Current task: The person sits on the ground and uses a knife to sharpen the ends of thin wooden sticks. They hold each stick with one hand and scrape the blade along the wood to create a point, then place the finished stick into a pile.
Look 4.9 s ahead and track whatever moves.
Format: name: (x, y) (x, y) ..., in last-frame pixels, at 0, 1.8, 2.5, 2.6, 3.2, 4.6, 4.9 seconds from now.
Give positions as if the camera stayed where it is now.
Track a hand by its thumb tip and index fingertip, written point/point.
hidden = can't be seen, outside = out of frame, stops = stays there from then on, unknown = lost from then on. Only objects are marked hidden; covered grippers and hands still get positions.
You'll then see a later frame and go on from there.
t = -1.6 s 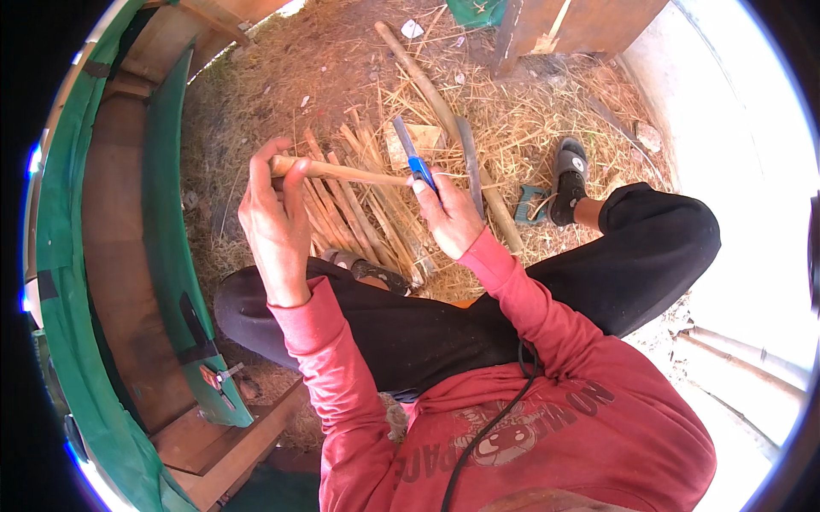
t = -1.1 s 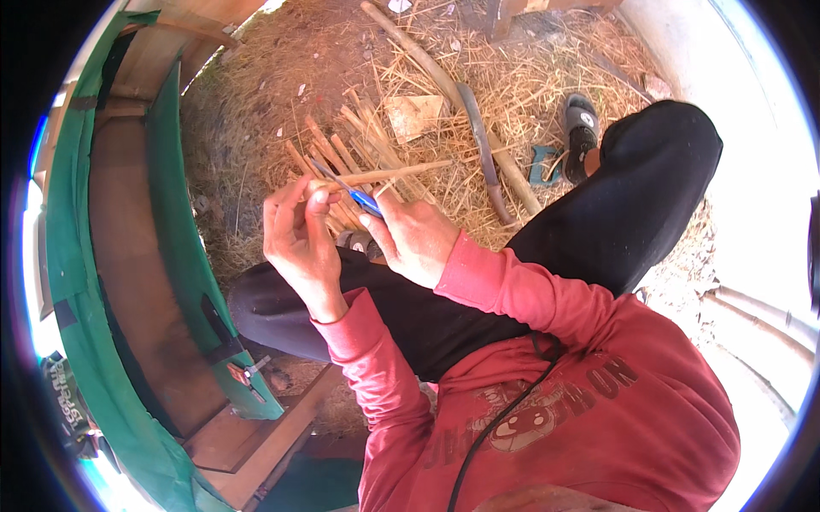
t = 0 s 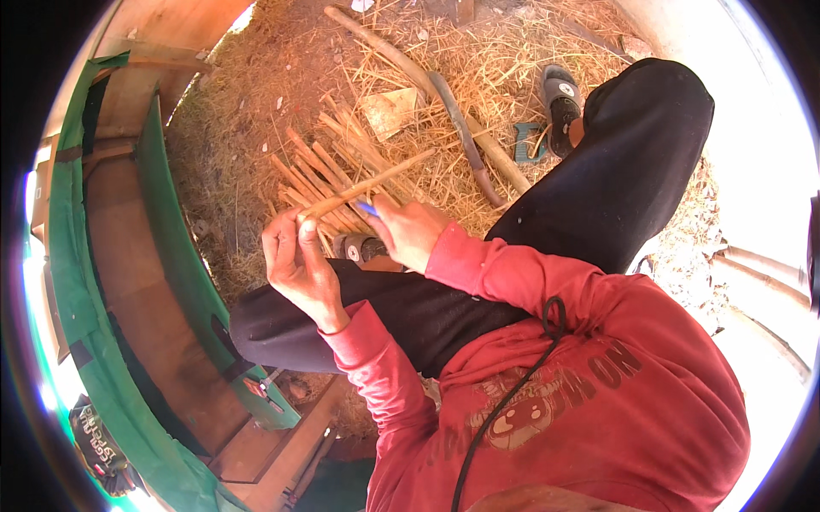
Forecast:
blue utility knife: (365, 207) (399, 177) (423, 170) (424, 168) (360, 205) (389, 193) (401, 185)
left hand: (308, 217)/(300, 207) (314, 211)/(309, 202) (310, 206)/(304, 195) (319, 204)/(312, 194) (300, 213)/(297, 201) (318, 215)/(317, 201) (322, 211)/(322, 196)
right hand: (376, 222)/(384, 208) (408, 190)/(408, 177) (439, 179)/(436, 171) (445, 185)/(444, 179) (367, 216)/(373, 202) (395, 205)/(403, 193) (400, 195)/(409, 186)

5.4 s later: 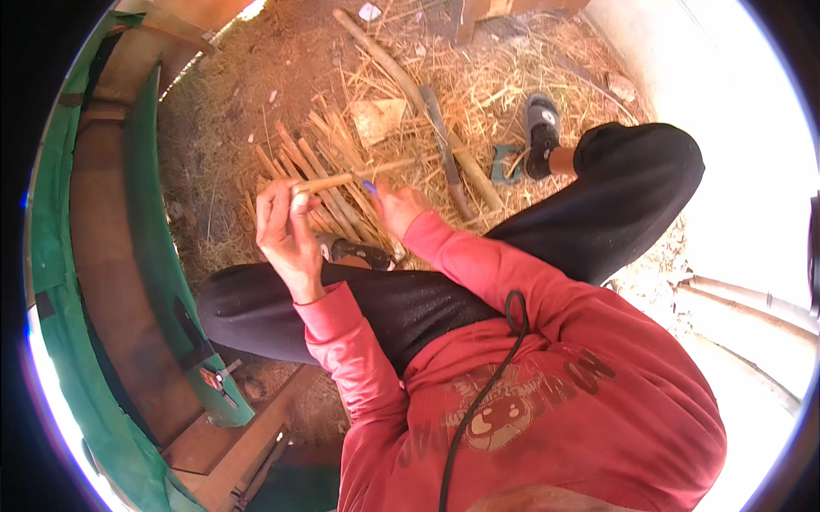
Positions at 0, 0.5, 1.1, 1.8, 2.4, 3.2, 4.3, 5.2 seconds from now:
thin wooden stick: (357, 174) (352, 173) (358, 170) (365, 172) (358, 172) (355, 174) (376, 162) (367, 157)
blue utility knife: (368, 187) (367, 183) (368, 181) (378, 177) (389, 170) (419, 143) (442, 148) (431, 166)
left hand: (302, 193)/(301, 181) (301, 187)/(300, 175) (299, 184)/(298, 175) (305, 188)/(306, 177) (305, 188)/(305, 177) (293, 188)/(288, 181) (313, 172)/(315, 171) (321, 179)/(323, 172)
right hand: (372, 201)/(378, 186) (367, 196)/(377, 186) (367, 191)/(379, 182) (392, 188)/(398, 190) (398, 175)/(404, 177) (422, 155)/(415, 141) (424, 148)/(426, 138) (427, 172)/(433, 167)

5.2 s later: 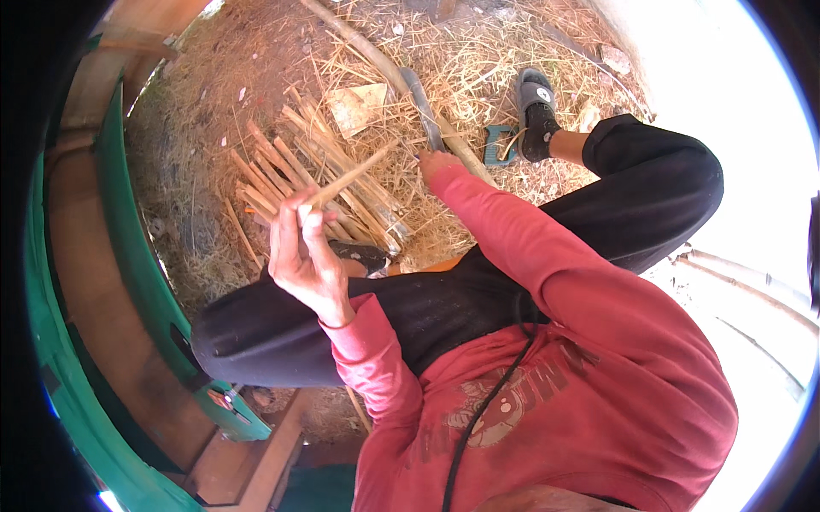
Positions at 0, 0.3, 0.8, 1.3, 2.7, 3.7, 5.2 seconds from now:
thin wooden stick: (354, 173) (335, 175) (336, 179) (343, 174) (308, 230) (328, 184) (332, 189)
blue utility knife: (419, 156) (399, 148) (393, 160) (395, 146) hidden (330, 212) (355, 193)
left hand: (304, 207)/(305, 195) (282, 214)/(279, 201) (290, 212)/(292, 197) (289, 210)/(292, 197) (195, 381)/(183, 341) (274, 210)/(268, 198) (281, 220)/(273, 213)
right hand: (415, 164)/(421, 157) (398, 154)/(408, 149) (393, 165)/(403, 162) (403, 150)/(404, 147) (413, 166)/(417, 167) (342, 232)/(346, 216) (357, 210)/(361, 199)

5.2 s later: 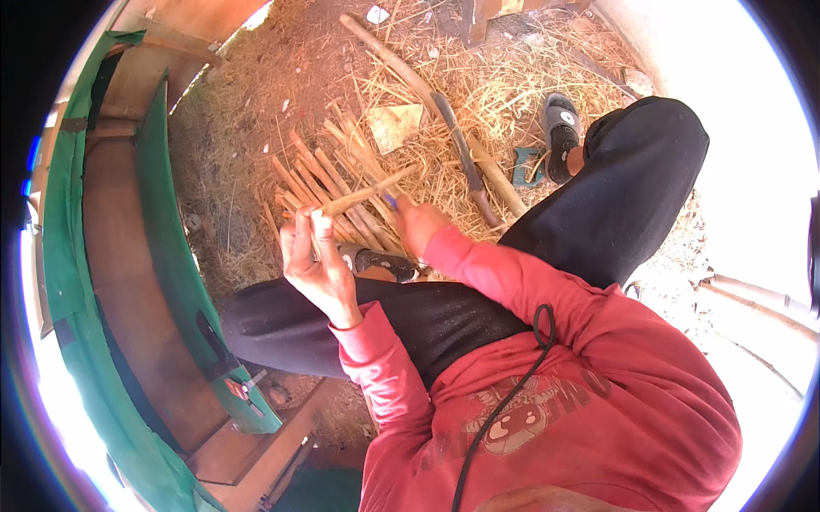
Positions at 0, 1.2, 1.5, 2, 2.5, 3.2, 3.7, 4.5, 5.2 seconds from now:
thin wooden stick: (369, 192) (360, 196) (360, 189) (368, 188) (356, 197) (349, 203) (345, 200) (391, 210) (387, 219)
blue utility knife: (389, 201) (386, 192) (359, 221) (403, 199) (373, 201) (422, 204) (415, 223) (402, 203) (399, 215)
left hand: (320, 215)/(313, 209) (312, 226)/(306, 217) (320, 225)/(311, 216) (330, 224)/(320, 216) (321, 222)/(315, 215) (312, 229)/(306, 225) (338, 229)/(324, 226) (223, 335)/(202, 350) unknown
right hand: (390, 217)/(395, 207) (384, 203)/(390, 197) (369, 213)/(368, 223) (401, 207)/(403, 213) (382, 201)/(386, 208) (404, 201)/(413, 210) (408, 233)/(427, 223) (395, 225)/(380, 207) (389, 229)/(378, 212)

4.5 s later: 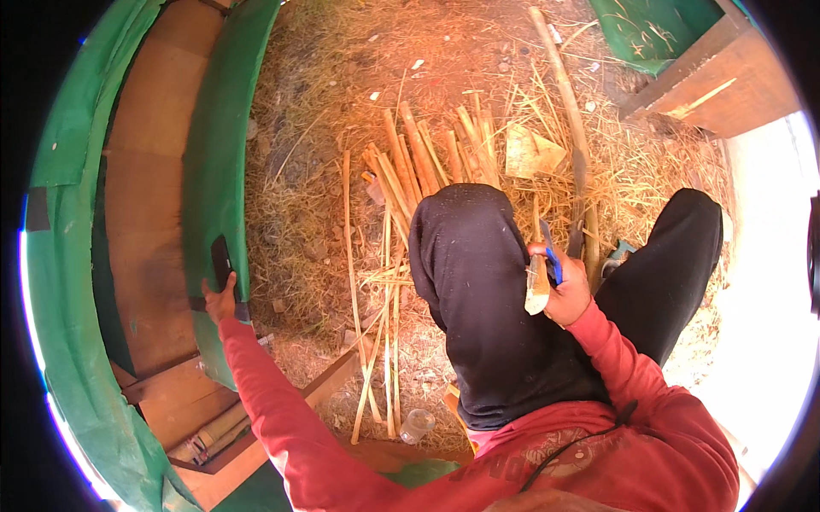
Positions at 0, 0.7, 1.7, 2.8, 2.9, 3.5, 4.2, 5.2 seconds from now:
blue utility knife: (552, 259) (540, 267) (536, 262) (548, 254) (548, 258) (503, 258) (512, 237) (506, 229)
right hand: (532, 275)/(528, 251) (522, 275)/(523, 254) (522, 275)/(521, 254) (530, 267)/(535, 238) (533, 267)/(537, 240) (504, 270)/(502, 259) (512, 246)/(514, 243) (512, 241)/(510, 243)

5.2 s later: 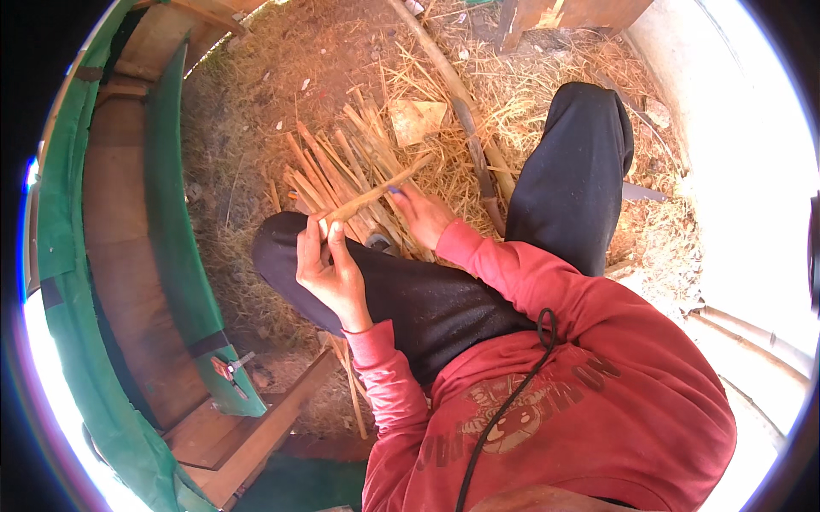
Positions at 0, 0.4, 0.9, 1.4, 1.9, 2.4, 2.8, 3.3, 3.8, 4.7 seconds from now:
thin wooden stick: (378, 192) (380, 191) (371, 192) (396, 182) (383, 185) (392, 188) (386, 184) (388, 181) (384, 181) (380, 190)
blue utility knife: (393, 189) (422, 180) (437, 144) (443, 192) (510, 164) (411, 200) (400, 195) (415, 182) (408, 188) (401, 181)
left hand: (333, 222)/(327, 213) (334, 221)/(324, 212) (318, 220)/(308, 215) (358, 214)/(352, 199) (342, 212)/(336, 198) (357, 219)/(350, 208) (351, 217)/(342, 207) (344, 210)/(336, 202) (334, 213)/(326, 206) (334, 211)/(325, 199)
right hand: (398, 197)/(406, 201) (414, 188)/(424, 183) (437, 144)/(441, 150) (432, 194)/(437, 193) (531, 142)/(507, 145) (405, 209)/(412, 204) (400, 205)/(406, 199) (411, 187)/(420, 183) (401, 204)/(408, 196) (402, 189)/(412, 184)

